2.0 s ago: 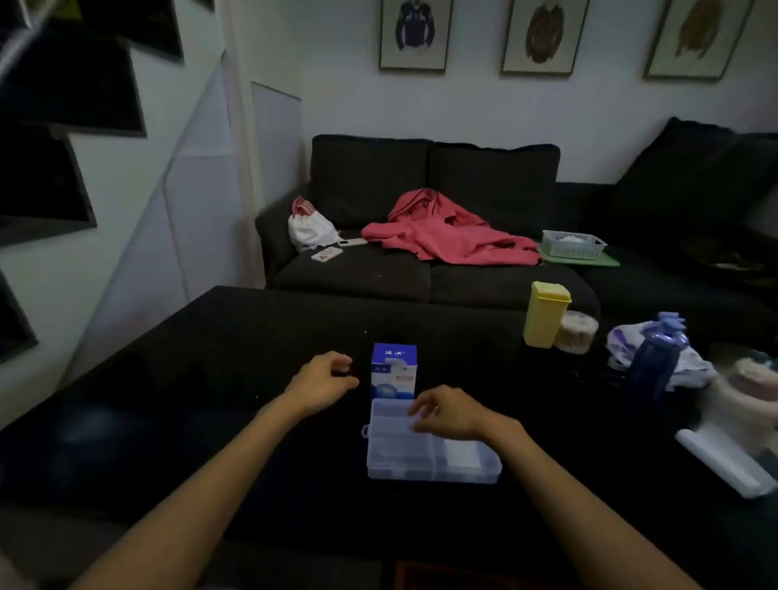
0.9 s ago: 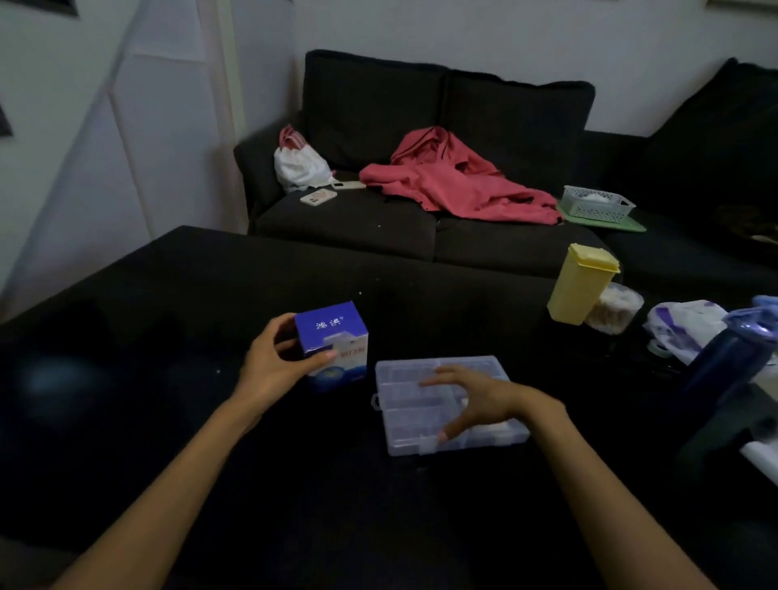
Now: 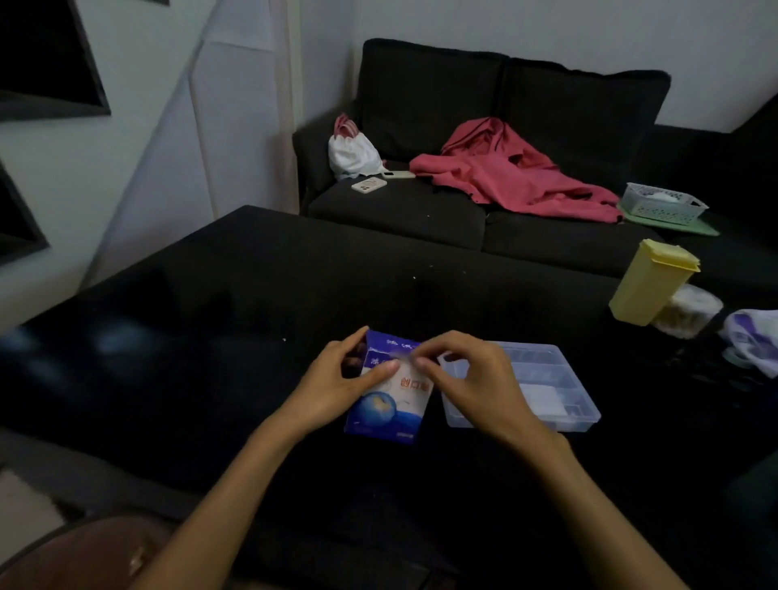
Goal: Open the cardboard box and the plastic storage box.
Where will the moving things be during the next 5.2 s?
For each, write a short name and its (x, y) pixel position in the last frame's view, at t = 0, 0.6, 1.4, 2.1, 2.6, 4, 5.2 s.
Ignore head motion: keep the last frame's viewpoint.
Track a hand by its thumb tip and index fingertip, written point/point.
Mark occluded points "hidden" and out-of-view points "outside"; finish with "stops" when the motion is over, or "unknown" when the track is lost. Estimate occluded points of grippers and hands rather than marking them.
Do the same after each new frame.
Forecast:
blue and white cardboard box: (391, 388) (392, 374) (398, 387) (393, 355) (414, 365) (381, 342) (384, 344)
left hand: (394, 364)/(371, 319) (418, 399)/(386, 314) (408, 421)/(411, 338) (409, 395)/(383, 314) (450, 392)/(389, 332) (333, 311)/(339, 316) (460, 411)/(478, 372)
right hand: (416, 361)/(410, 351) (409, 356)/(413, 356) (413, 385)/(419, 343) (464, 339)/(458, 328) (454, 347)/(454, 347) (425, 314)/(425, 313) (545, 405)/(533, 422)

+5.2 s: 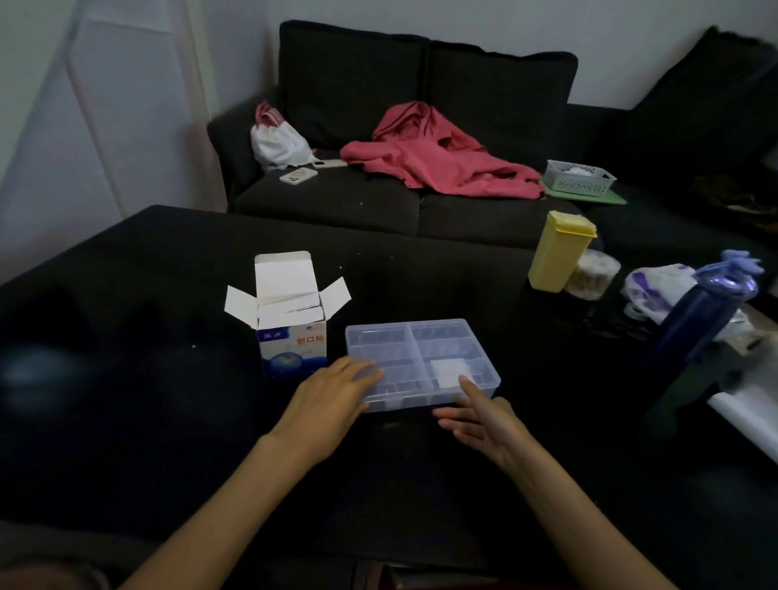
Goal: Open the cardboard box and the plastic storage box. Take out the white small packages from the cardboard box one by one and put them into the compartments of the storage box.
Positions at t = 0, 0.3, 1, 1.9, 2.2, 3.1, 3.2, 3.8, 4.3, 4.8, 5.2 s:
blue and white cardboard box: (292, 337) (292, 337) (292, 337) (292, 337) (292, 337) (292, 337) (292, 337) (292, 337) (292, 334) (297, 356) (298, 354)
clear plastic compartment storage box: (419, 364) (415, 361) (413, 364) (429, 368) (428, 380) (430, 382) (427, 384) (413, 377) stops
left hand: (374, 396)/(391, 355) (392, 405)/(395, 369) (374, 397)/(393, 379) (379, 386)/(357, 357) (377, 387)/(359, 355) (358, 390)/(361, 355) (356, 391)/(358, 356) (296, 365)/(275, 376) (283, 310)/(264, 303) (283, 346)/(260, 324) (284, 343)/(259, 320)
right hand: (458, 378)/(450, 397) (451, 379)/(447, 398) (444, 383)/(436, 406) (474, 387)/(462, 392) (479, 355)/(463, 361) (480, 364)/(499, 352) (473, 366)/(491, 358) (458, 335)/(476, 310) (330, 289)/(318, 282) (321, 320)/(318, 311) (315, 309)/(324, 313)

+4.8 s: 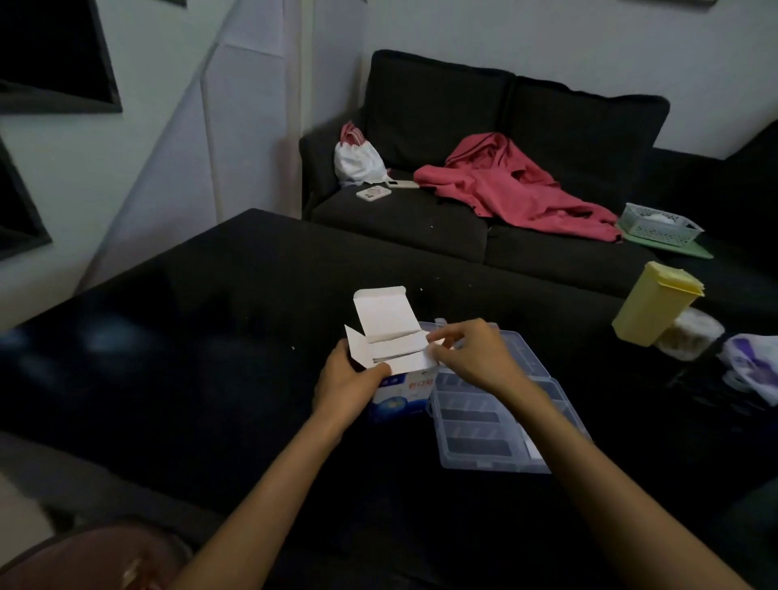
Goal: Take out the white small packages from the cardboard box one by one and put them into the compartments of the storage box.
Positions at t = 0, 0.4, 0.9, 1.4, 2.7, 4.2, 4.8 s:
blue and white cardboard box: (400, 376) (401, 374) (406, 375) (409, 378) (392, 363) (397, 356) (397, 356)
small white bandage packet: hidden hidden hidden hidden (399, 314) (493, 372) (476, 368)
left hand: (391, 365)/(366, 339) (392, 362)/(365, 335) (399, 362)/(373, 338) (398, 362)/(373, 338) (385, 369)/(360, 333) (478, 354)/(485, 347) (465, 376)/(468, 344)
right hand: (429, 345)/(423, 335) (422, 333)/(428, 338) (404, 335)/(409, 317) (391, 348)/(394, 333) (401, 299)/(393, 298) (503, 368)/(486, 355) (490, 366)/(477, 352)

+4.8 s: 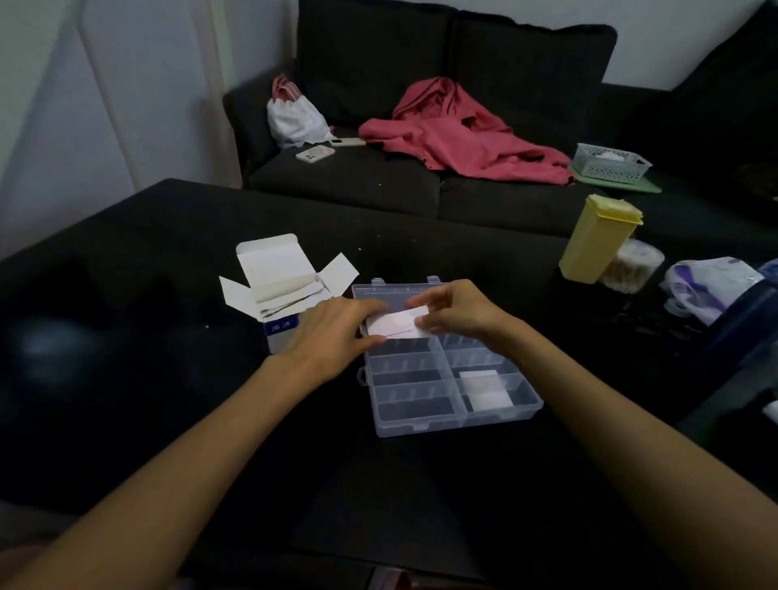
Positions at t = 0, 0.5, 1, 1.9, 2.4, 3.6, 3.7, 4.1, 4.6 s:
small white bandage packet: (399, 324) (395, 347) (402, 355) (404, 357) (405, 367) stops
left hand: (390, 334)/(393, 298) (374, 343)/(383, 333) (398, 344)/(383, 353) (396, 350)/(390, 360) (385, 368)/(399, 357) (272, 324)/(284, 295) (273, 321)/(284, 296) (274, 315)/(286, 298) (272, 314)/(287, 294)
right hand: (418, 319)/(405, 307) (410, 331)/(403, 320) (406, 341)/(414, 323) (424, 336)/(404, 337) (433, 354)/(414, 355) (293, 280)/(288, 276) (293, 294)/(292, 284) (287, 290)/(290, 277) (286, 281)/(292, 275)

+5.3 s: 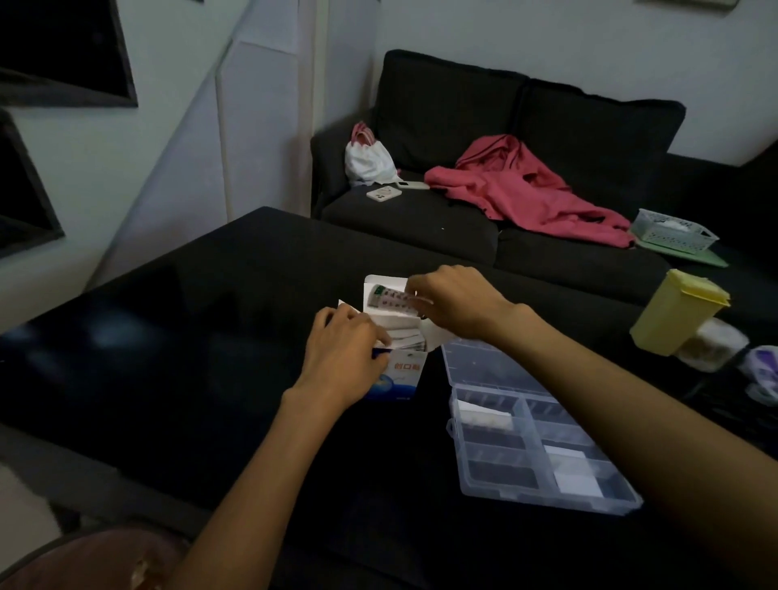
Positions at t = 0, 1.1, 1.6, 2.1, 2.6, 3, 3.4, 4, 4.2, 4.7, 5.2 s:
small white bandage packet: (396, 300) (496, 382) (490, 400) (493, 415) (488, 416) stops
left hand: (392, 350)/(398, 328) (487, 371)/(485, 359) (488, 389)/(488, 374) (490, 391)/(470, 394) (481, 385)/(458, 394) (494, 373)/(479, 372) (381, 333)/(387, 318) (386, 342)/(386, 337) (388, 345)/(385, 330) (386, 347)/(384, 335) (386, 329)/(384, 295)
right hand: (407, 295)/(404, 290) (510, 395)/(511, 350) (505, 396)/(493, 383) (522, 377)/(501, 375) (522, 402)/(500, 401) (527, 374)/(507, 366) (427, 310)/(416, 304) (407, 343)/(400, 338) (410, 338)/(402, 334) (399, 336)/(397, 330) (403, 314)/(397, 306)

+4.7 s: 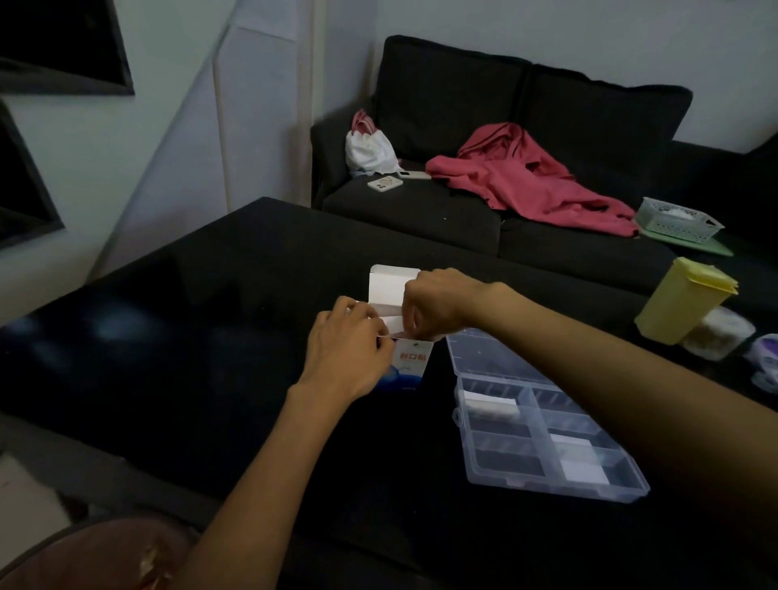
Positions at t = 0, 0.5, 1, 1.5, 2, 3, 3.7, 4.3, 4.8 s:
small white bandage packet: hidden (401, 318) (410, 292) (497, 349) (512, 382) (495, 400) stops
left hand: (391, 337)/(389, 324) (391, 318)/(389, 284) (399, 297)/(398, 278) (473, 365)/(480, 345) (503, 386)/(518, 357) (490, 388)/(497, 375) (489, 389)/(491, 378) (488, 388)/(484, 383) (396, 332)/(399, 301)
right hand: (404, 326)/(402, 319) (408, 303)/(402, 295) (429, 288)/(424, 284) (514, 349)/(501, 341) (517, 381)/(508, 365) (503, 380)/(495, 378) (513, 386)/(525, 381) (509, 390)/(531, 397) (451, 296)/(445, 283)

